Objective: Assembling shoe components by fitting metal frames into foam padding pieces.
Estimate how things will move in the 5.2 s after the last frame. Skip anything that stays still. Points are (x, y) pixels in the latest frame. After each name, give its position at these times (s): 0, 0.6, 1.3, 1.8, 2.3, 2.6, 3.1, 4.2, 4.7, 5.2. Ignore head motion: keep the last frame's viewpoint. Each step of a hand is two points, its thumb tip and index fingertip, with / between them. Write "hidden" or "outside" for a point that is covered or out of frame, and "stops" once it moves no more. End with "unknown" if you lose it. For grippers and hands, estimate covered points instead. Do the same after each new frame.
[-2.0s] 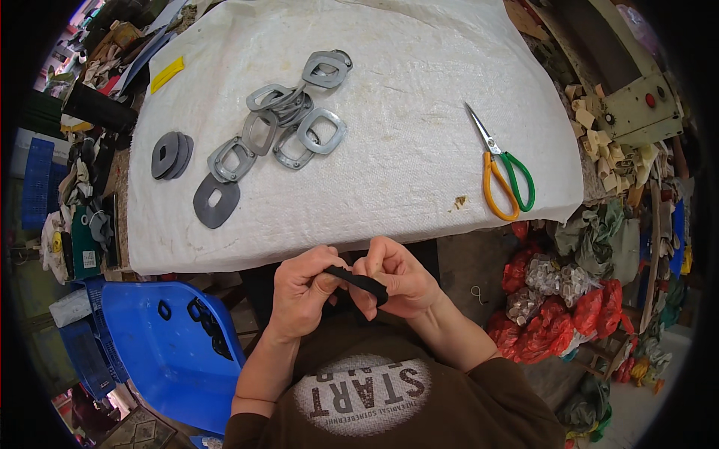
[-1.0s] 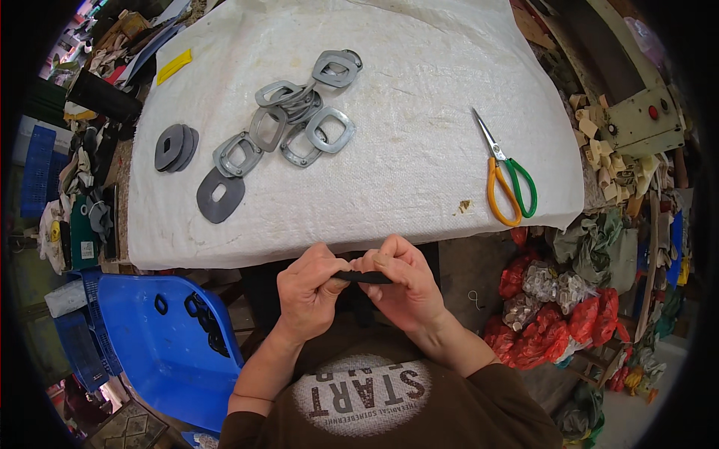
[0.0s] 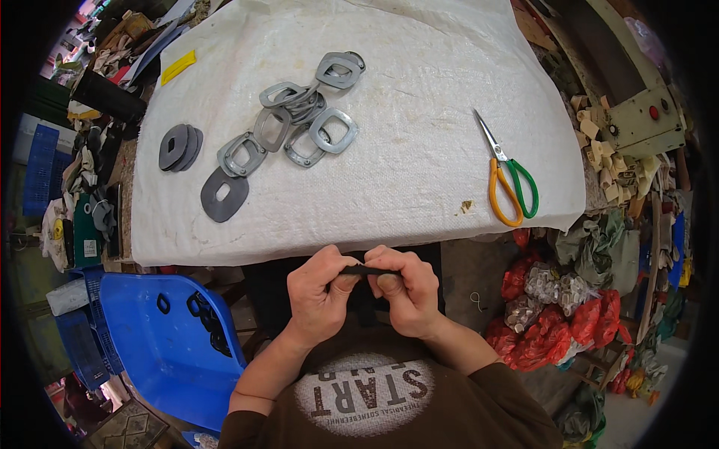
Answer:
black fabric-covered buckle frame: (368, 271) (362, 264) (371, 272) (358, 258) (368, 272) (371, 276) (368, 281) (364, 255) (361, 249) (361, 250)
left hand: (364, 271)/(359, 264) (355, 265)/(354, 255) (361, 285)/(365, 274) (337, 255)/(359, 262) (359, 258)/(361, 280) (367, 259)/(367, 285) (353, 247)/(361, 279) (341, 244)/(359, 246) (356, 260)/(360, 241) (364, 267)/(367, 246)
right hand: (376, 277)/(369, 259) (378, 266)/(374, 254) (391, 249)/(367, 242) (388, 255)/(377, 221) (380, 257)/(381, 268) (382, 251)/(382, 270) (382, 257)/(377, 270) (381, 246)/(370, 223) (369, 267)/(377, 218) (378, 253)/(375, 223)

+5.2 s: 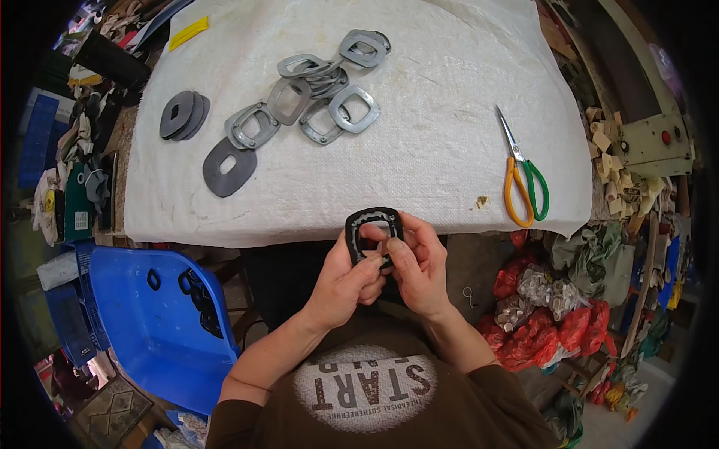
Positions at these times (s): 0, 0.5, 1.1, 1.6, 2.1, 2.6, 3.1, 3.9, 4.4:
black fabric-covered buckle frame: (374, 237) (319, 233) (188, 301) (183, 282) hidden hidden hidden hidden hidden
black and grey padding piece: (229, 166) (229, 166) (236, 178) (292, 189) (348, 196) (363, 196) (371, 197) (375, 201) (376, 208)
left hand: (377, 255)/(380, 233) (303, 236)/(320, 239) (189, 306)/(196, 306) (198, 293)/(186, 284) (331, 229)/(344, 192) (348, 230)/(344, 180) (355, 227)/(354, 182) (356, 233)/(361, 188) (363, 238)/(372, 198)
right hand: (392, 242)/(390, 210) (364, 232)/(358, 210) (251, 220)/(237, 193) (311, 218)/(308, 206) (353, 236)/(354, 214) (358, 232)/(361, 216) (363, 231)/(363, 228) (370, 229)/(369, 229) (372, 232)/(373, 233)

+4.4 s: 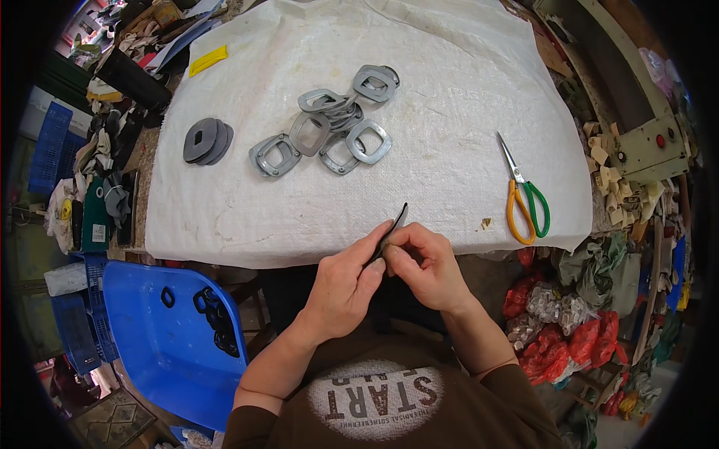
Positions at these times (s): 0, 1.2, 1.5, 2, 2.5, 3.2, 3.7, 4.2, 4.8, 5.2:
black and grey padding piece: (390, 231) (391, 228) (375, 229) (370, 226) (371, 231) (373, 232) (374, 224) (372, 232) stops
left hand: (379, 258)/(386, 222) (362, 228)/(376, 236) (365, 235)/(379, 231) (368, 238)/(377, 232) (374, 243)/(380, 235) (374, 246)/(381, 238) (373, 244)/(376, 243) (374, 247)/(376, 246) stops
right hand: (386, 253)/(387, 254) (400, 246)/(412, 231) (388, 233)/(392, 227) (384, 235)/(388, 228) (387, 237)/(386, 230) (388, 240)/(388, 233) (388, 242)/(392, 230) (391, 247)/(389, 236) stops

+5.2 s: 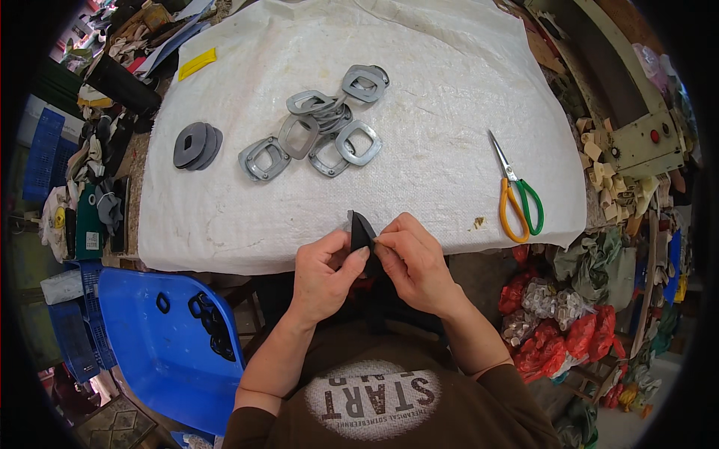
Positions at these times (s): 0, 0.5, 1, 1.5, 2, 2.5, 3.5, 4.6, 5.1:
black and grey padding piece: (363, 237) (363, 233) (364, 235) (364, 236) (365, 235) (312, 206) stops
black and grey padding piece: hidden hidden hidden hidden hidden (401, 209) (403, 230) stops
left hand: (364, 250)/(365, 251) (367, 249)/(366, 247) (364, 254)/(364, 249) (365, 253)/(362, 250) (363, 253)/(354, 252) (291, 219)/(278, 189) (374, 254)/(389, 229) (381, 256)/(390, 235) (379, 253)/(385, 240)
right hand: (379, 252)/(381, 244) (382, 251)/(383, 246) (383, 258)/(381, 247) (387, 257)/(383, 249) (388, 254)/(381, 246) (419, 225)/(414, 220) (397, 248)/(393, 252) (397, 255)/(398, 258) (394, 260)/(396, 258)

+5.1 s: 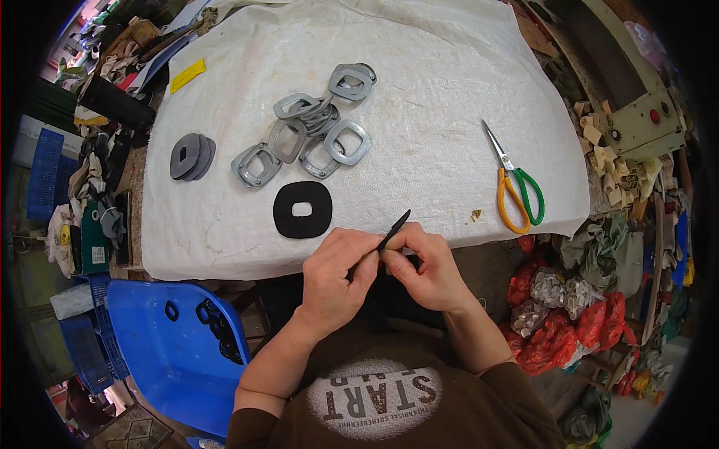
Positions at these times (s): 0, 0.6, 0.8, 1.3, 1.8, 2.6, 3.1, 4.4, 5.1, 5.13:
black and grey padding piece: (302, 209) (302, 209) (302, 209) (302, 209) (282, 216) (314, 238) (351, 204) (377, 221) (390, 222) (390, 222)
black and grey padding piece: (393, 230) (474, 204) (490, 197) (415, 194) (420, 204) stops
black and grey padding piece: hidden (388, 204) (379, 200) (359, 203) stops
left hand: (373, 252)/(377, 239) (357, 207)/(362, 206) (351, 211)/(349, 205) (349, 236)/(354, 213) (290, 235)/(279, 211) (314, 251)/(313, 232) (333, 258)/(332, 244) (367, 244)/(382, 206) (371, 249)/(385, 211) (371, 249)/(386, 211)
right hand: (388, 258)/(390, 256) (509, 216)/(504, 210) (502, 211)/(502, 210) (404, 228)/(416, 207) (422, 231)/(425, 210) (346, 263)/(349, 255) (381, 238)/(373, 238) (387, 246)/(385, 247) stops

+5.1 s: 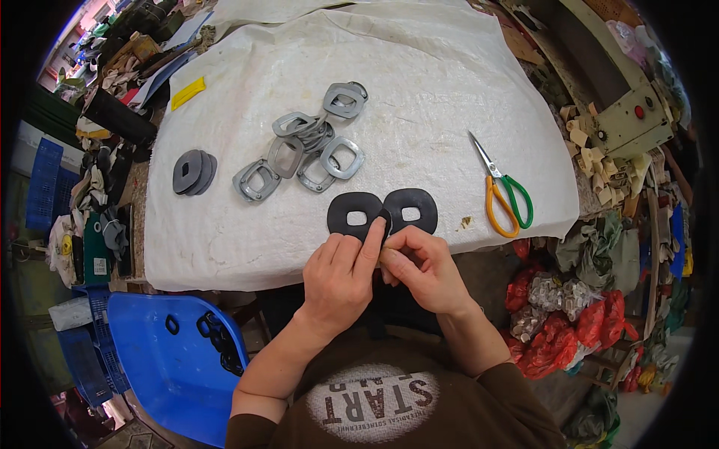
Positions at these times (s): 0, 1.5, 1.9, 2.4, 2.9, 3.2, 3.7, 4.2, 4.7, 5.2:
black and grey padding piece: (382, 227) (374, 246) (397, 227) (373, 250) (375, 250) (370, 263) (372, 237) (385, 235) (379, 238) (436, 274)
black and grey padding piece: hidden (362, 248) (280, 224) (256, 238) stops
left hand: (367, 257)/(379, 220) (349, 249)/(352, 244) (256, 231)/(255, 227) (306, 252)/(311, 238) (358, 266)/(366, 250) (357, 266)/(364, 252) (363, 270)/(364, 246) (377, 265)/(375, 251) (367, 262)/(369, 251) (271, 239)/(277, 229)
right hand: (385, 255)/(383, 256) (390, 262)/(391, 262) (431, 246)/(433, 250) (383, 263)/(386, 263) (373, 271)/(376, 266) (376, 270)/(378, 267) (377, 263)/(378, 261) (394, 257)/(397, 256) (395, 264)/(400, 266) (465, 273)/(468, 270)

